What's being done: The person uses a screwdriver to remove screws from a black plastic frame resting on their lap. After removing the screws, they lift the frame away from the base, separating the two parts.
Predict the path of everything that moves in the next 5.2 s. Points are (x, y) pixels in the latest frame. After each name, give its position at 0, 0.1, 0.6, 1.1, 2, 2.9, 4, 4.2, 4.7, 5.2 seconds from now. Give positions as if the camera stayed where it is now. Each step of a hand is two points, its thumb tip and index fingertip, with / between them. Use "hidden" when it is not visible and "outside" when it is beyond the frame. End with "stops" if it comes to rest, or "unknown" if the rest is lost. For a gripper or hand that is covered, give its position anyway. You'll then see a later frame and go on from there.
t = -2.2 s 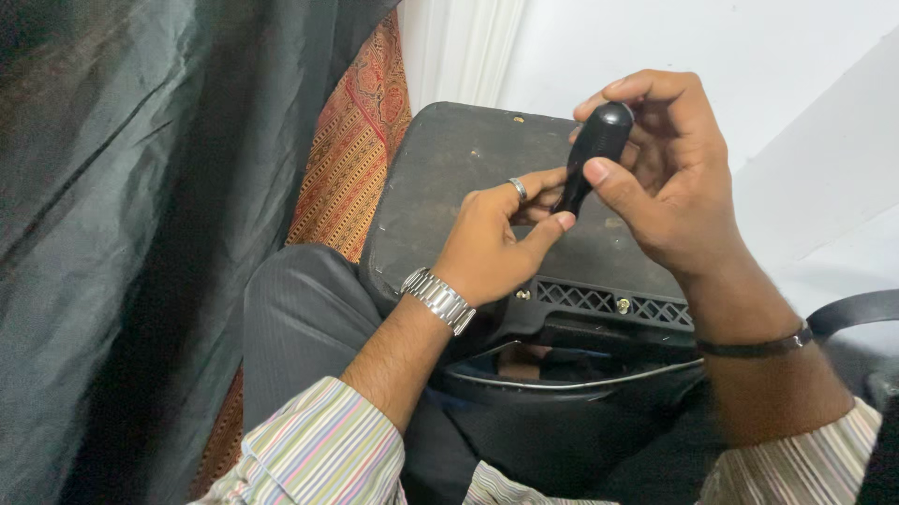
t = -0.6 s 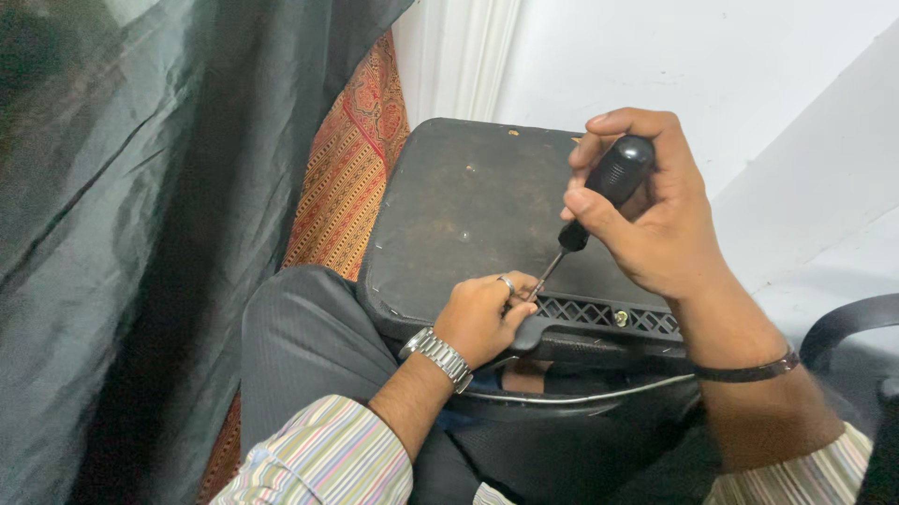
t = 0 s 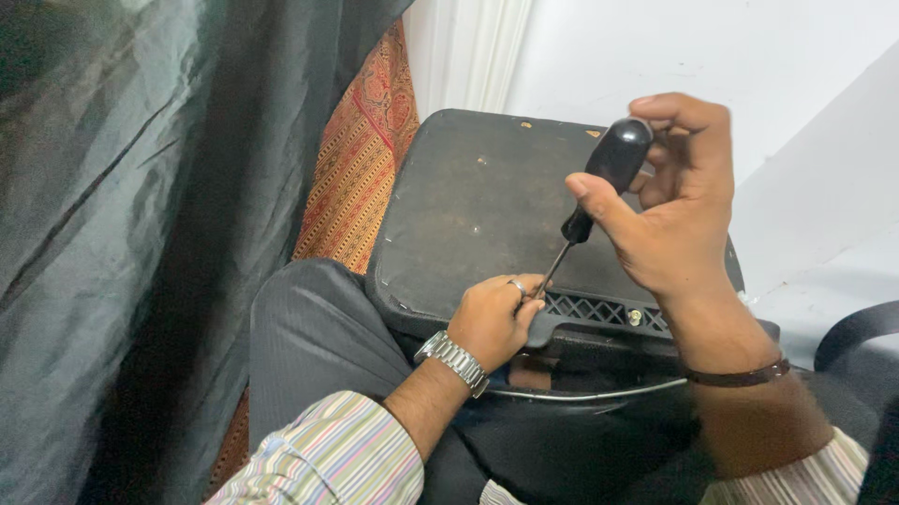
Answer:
black-handled screwdriver: (584, 215) (583, 214) (568, 211) (589, 199) (574, 197) (588, 214) (574, 213) (566, 207) (565, 218) (546, 221)
left hand: (541, 301)/(546, 281) (541, 301)/(547, 281) (545, 295)/(541, 278) (586, 233)/(575, 206) (573, 234)/(571, 189) (541, 290)/(545, 278) (552, 275)/(553, 263) (547, 276)/(552, 261) (538, 299)/(537, 285) (532, 303)/(531, 291)
right hand: (574, 175)/(627, 114) (579, 173)/(621, 111) (586, 189)/(604, 122) (602, 178)/(638, 118) (601, 186)/(617, 128) (584, 171)/(618, 110) (576, 175)/(603, 118) (608, 175)/(638, 122) (579, 179)/(582, 130) (550, 206)/(547, 146)

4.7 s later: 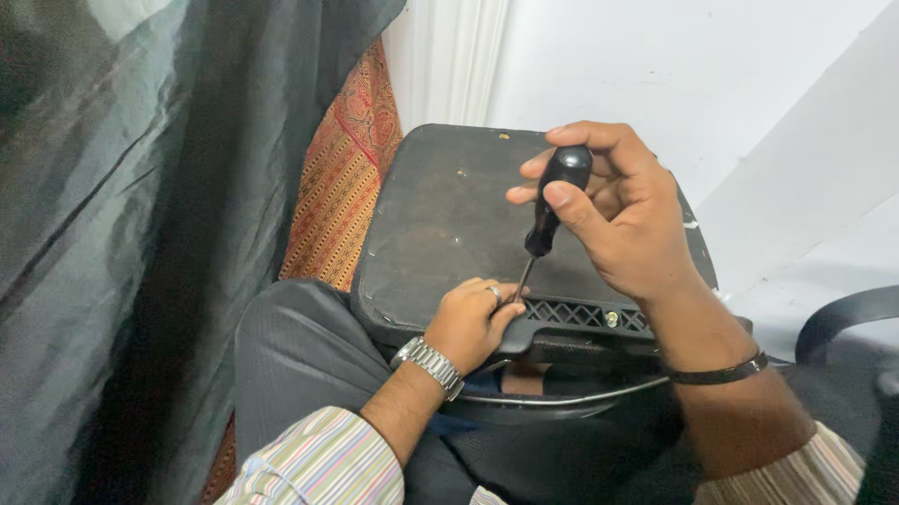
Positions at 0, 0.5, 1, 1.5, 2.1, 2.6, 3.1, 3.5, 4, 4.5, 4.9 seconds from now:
black-handled screwdriver: (545, 226) (527, 229) (532, 228) (566, 217) (578, 213) (580, 213) (592, 222) (577, 208) (560, 213) (551, 216) (560, 220)
left hand: (524, 305)/(523, 291) (519, 309)/(518, 297) (520, 312)/(515, 299) (564, 250)/(547, 222) (526, 300)/(529, 285) (522, 307)/(526, 298) (571, 270)/(551, 252) (572, 258)/(557, 237) (559, 248)/(555, 216) (552, 255)/(546, 227) (533, 277)/(537, 267)
right hand: (553, 188)/(554, 142) (527, 215)/(522, 158) (509, 216)/(545, 156) (579, 170)/(572, 137) (587, 176)/(599, 129) (597, 170)/(615, 105) (558, 198)/(611, 149) (551, 212)/(591, 133) (580, 196)/(580, 140) (570, 204)/(583, 132) (582, 198)/(584, 141)

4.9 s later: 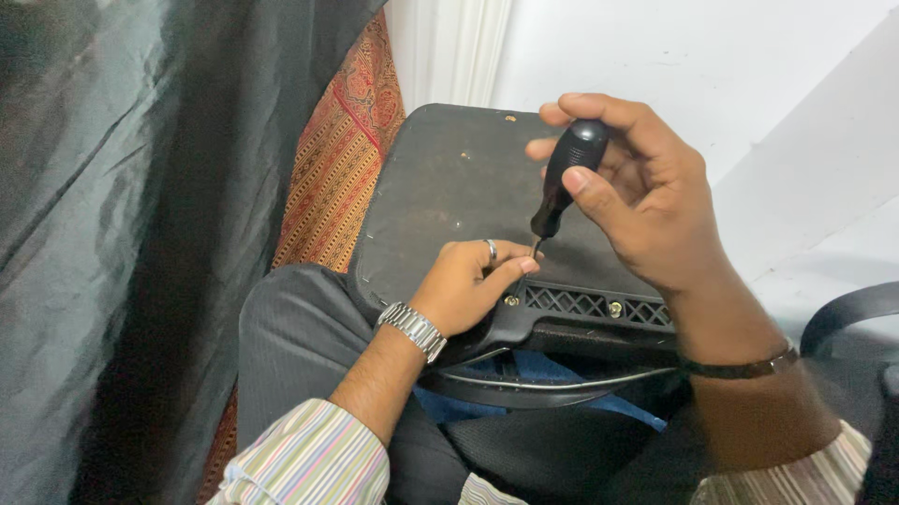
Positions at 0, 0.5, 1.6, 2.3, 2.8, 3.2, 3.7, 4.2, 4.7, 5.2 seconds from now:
black-handled screwdriver: (553, 206) (564, 211) (561, 188) (554, 206) (545, 200) (535, 204) (546, 207) (543, 215) (533, 214) (560, 211)
left hand: (526, 266)/(531, 256) (529, 285)/(532, 268) (551, 234)/(546, 208) (548, 246)/(549, 215) (538, 235)/(540, 213) (526, 254)/(527, 245) (507, 326)/(499, 283) (506, 358)/(505, 273) (505, 357)/(503, 273) (509, 358)/(504, 280)
right hand: (574, 182)/(576, 123) (572, 175)/(574, 126) (536, 179)/(557, 126) (538, 178)/(567, 117) (548, 191)/(572, 122) (541, 200)/(548, 118) (541, 187)/(572, 105) (519, 194)/(581, 123) (530, 211)/(542, 119) (545, 195)/(594, 121)

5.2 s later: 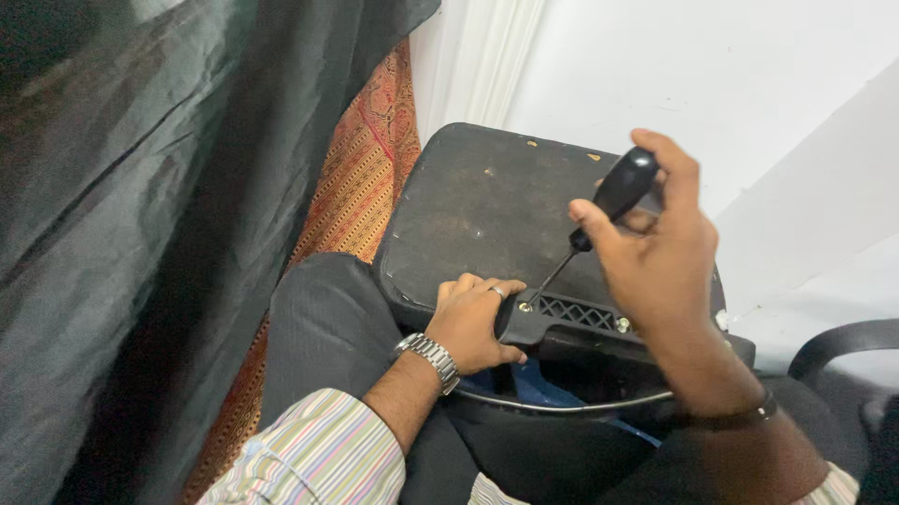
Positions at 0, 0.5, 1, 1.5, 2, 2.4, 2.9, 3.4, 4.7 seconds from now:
black-handled screwdriver: (594, 224) (742, 232) (737, 236) (716, 234) (712, 231) (713, 229) (695, 238) (682, 226) (709, 236)
left hand: (523, 365)/(523, 288) (605, 337)/(604, 316) (612, 324)/(617, 320) (610, 325)/(614, 324) (610, 326)/(605, 325) (610, 325)/(615, 322) (670, 280)/(667, 246) (680, 271)/(678, 241) (705, 277)/(692, 231)
right hand: (580, 208)/(637, 141) (783, 196)/(865, 129) (774, 209)/(847, 114) (736, 213)/(793, 135) (731, 205)/(782, 125) (730, 201)/(786, 111) (674, 207)/(762, 136) (677, 228)/(742, 157) (735, 223)/(746, 162)

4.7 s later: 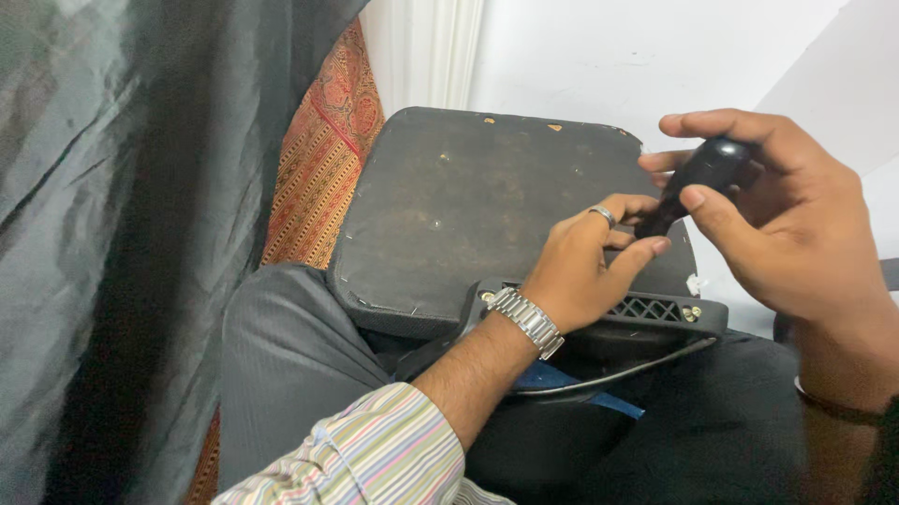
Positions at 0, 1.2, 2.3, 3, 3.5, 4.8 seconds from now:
black-handled screwdriver: (667, 209) (654, 213) (639, 212) (644, 203) (650, 204) (668, 222)
left hand: (670, 249)/(652, 204) (655, 252)/(645, 217) (611, 282)/(616, 275) (651, 230)/(630, 213) (649, 229)/(651, 210) (660, 255)/(659, 215)
right hand: (689, 194)/(692, 130) (657, 195)/(665, 113) (643, 178)/(666, 125) (628, 177)/(663, 128) (679, 176)/(710, 131) (670, 181)/(718, 144)

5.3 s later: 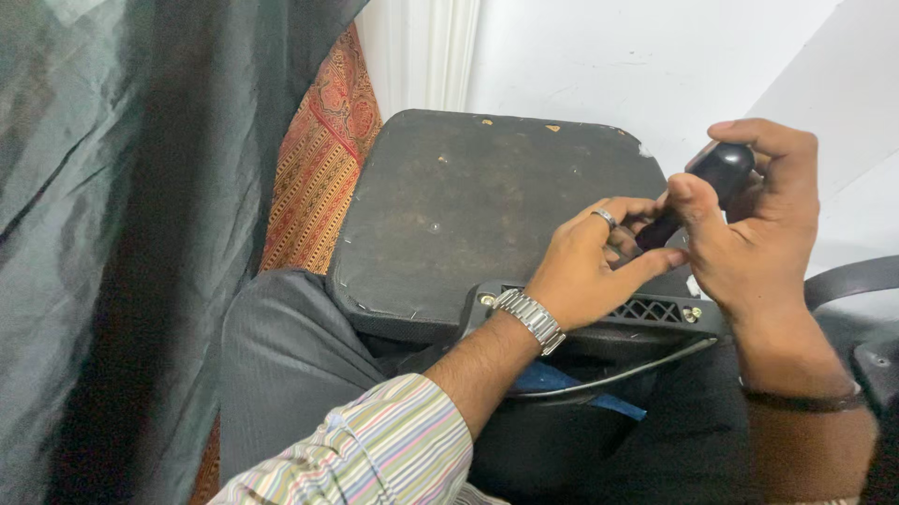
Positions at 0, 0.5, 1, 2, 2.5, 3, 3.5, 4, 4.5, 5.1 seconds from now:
black-handled screwdriver: (667, 220) (663, 216) (666, 212) (643, 207) (655, 211) (652, 221) (655, 214) (641, 225) (657, 207) (668, 206)
left hand: (667, 260)/(653, 216) (664, 256)/(649, 218) (658, 243)/(653, 217) (650, 237)/(644, 204) (652, 240)/(652, 199) (628, 268)/(629, 237) (610, 281)/(620, 279) (634, 274)/(625, 249) (670, 237)/(656, 212) (669, 241)/(656, 210)
right hand: (673, 174)/(725, 130) (671, 187)/(729, 134) (696, 189)/(716, 132) (655, 177)/(694, 124) (677, 187)/(695, 140) (651, 187)/(705, 135) (663, 172)/(701, 114) (628, 196)/(697, 139) (659, 187)/(693, 139) (664, 182)/(697, 133)

